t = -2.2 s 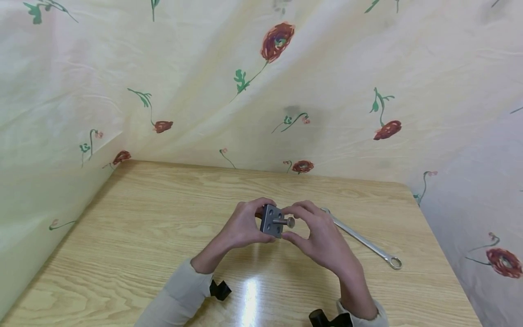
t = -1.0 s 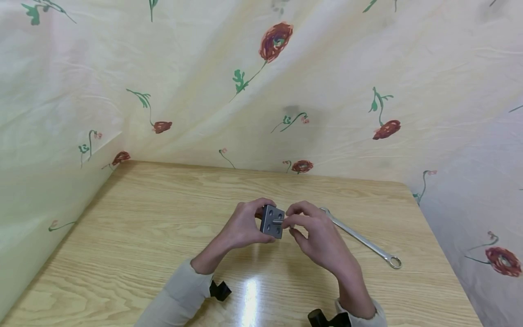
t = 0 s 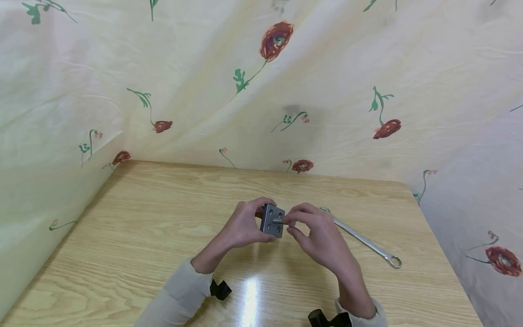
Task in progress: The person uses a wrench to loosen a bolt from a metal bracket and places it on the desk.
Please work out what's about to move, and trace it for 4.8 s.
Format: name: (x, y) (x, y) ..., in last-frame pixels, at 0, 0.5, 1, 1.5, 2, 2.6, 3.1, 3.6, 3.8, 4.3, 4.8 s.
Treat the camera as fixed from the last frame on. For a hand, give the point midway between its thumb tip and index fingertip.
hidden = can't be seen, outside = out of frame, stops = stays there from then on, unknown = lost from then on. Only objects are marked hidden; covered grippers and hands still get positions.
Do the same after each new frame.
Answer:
right hand: (294, 228) (291, 222) (293, 223) (296, 230) (294, 219) (293, 223) (295, 228) (293, 223) (292, 224) (294, 228) (294, 217)

